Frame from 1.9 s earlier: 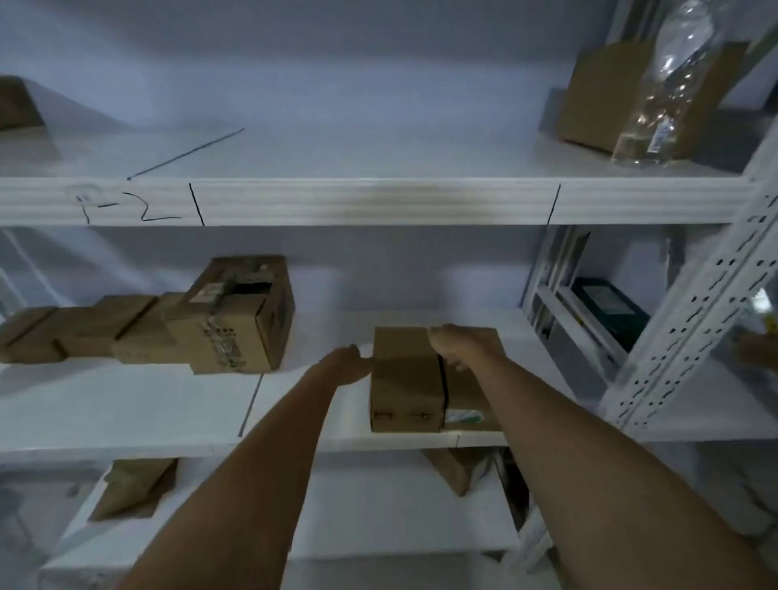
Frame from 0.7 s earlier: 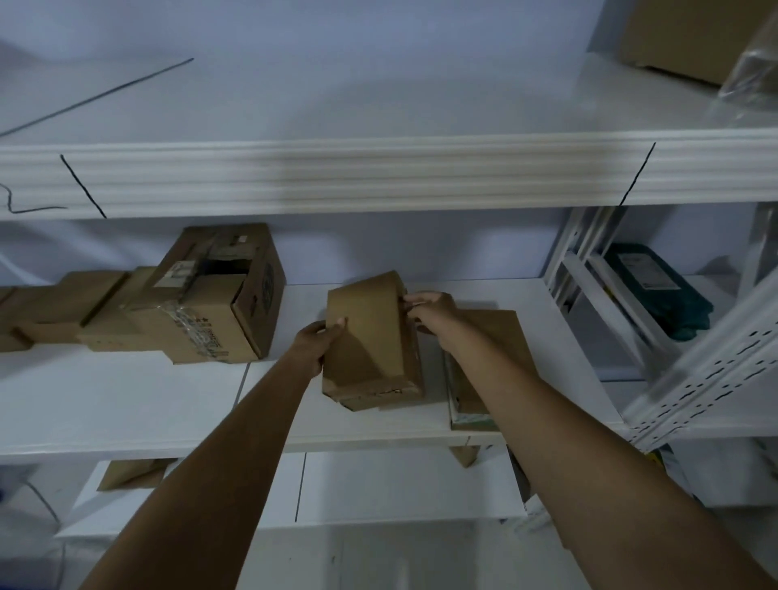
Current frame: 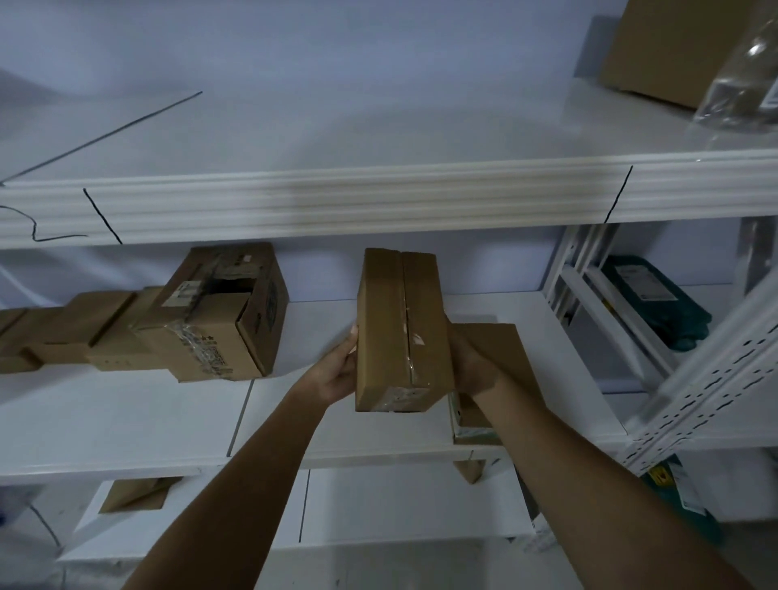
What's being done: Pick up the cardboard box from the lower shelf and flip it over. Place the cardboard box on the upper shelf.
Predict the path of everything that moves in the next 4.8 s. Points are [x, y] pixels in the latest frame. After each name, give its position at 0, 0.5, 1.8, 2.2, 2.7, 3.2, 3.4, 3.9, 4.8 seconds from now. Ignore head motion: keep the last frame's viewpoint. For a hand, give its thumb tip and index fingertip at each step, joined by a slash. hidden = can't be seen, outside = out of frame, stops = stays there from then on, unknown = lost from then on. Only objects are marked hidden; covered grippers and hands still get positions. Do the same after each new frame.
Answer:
cardboard box with shipping label: [402, 330] [386, 334] [396, 332] [392, 340] [332, 387] [138, 408] [43, 300] outside [24, 31]
left hand: [362, 332]/[384, 344] [372, 294]/[369, 318] [372, 335]/[375, 335] [368, 348]/[374, 345] [258, 432]/[291, 402] outside/[27, 448] outside outside outside
right hand: [425, 316]/[404, 340] [415, 318]/[406, 339] [432, 325]/[431, 314] [432, 337]/[433, 328] [352, 404]/[362, 384] [72, 460]/[134, 409] outside outside outside

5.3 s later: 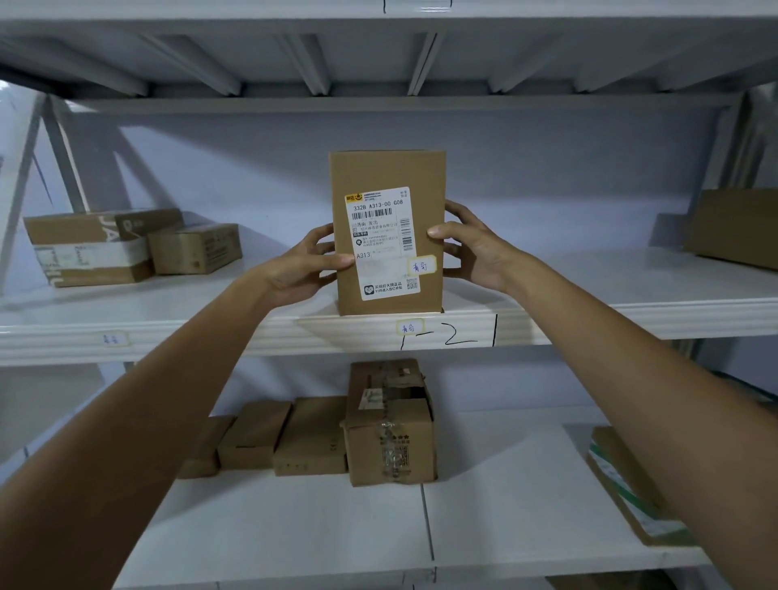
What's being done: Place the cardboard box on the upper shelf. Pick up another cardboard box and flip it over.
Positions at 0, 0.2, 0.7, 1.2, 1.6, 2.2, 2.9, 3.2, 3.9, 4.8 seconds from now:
cardboard box with green-white tape: [635, 489] [635, 489] [635, 489] [635, 489] [635, 489] [649, 484] [636, 456] [653, 434] [644, 436] [663, 442]
left hand: [354, 262]/[350, 227] [330, 213]/[312, 194] [582, 187]/[563, 166] [731, 418]/[691, 406] [729, 455]/[711, 459] [659, 464]/[621, 475] [651, 463]/[627, 463] [662, 452]/[647, 457] [651, 461]/[655, 450] [718, 460]/[651, 446]
right hand: [424, 235]/[429, 204] [458, 218]/[464, 201] [612, 234]/[607, 233] outside/[774, 377] outside/[773, 435] [711, 462]/[706, 469] [719, 462]/[703, 447] [737, 428]/[698, 444] [721, 439]/[689, 441] [745, 440]/[722, 425]

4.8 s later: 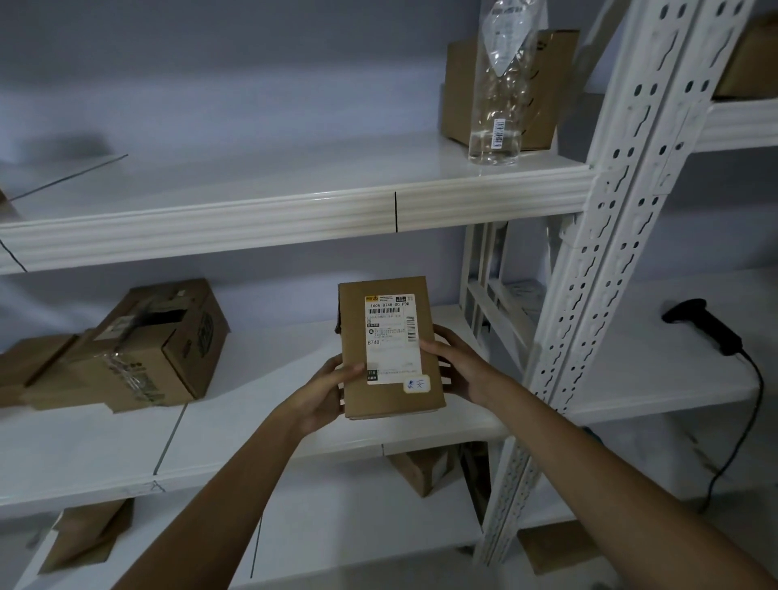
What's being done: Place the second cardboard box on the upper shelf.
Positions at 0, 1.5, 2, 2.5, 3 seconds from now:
cardboard box with green-white tape: [389, 347] outside outside outside outside
left hand: [367, 368]/[362, 353] outside outside outside outside
right hand: [415, 344]/[419, 329] outside outside outside outside

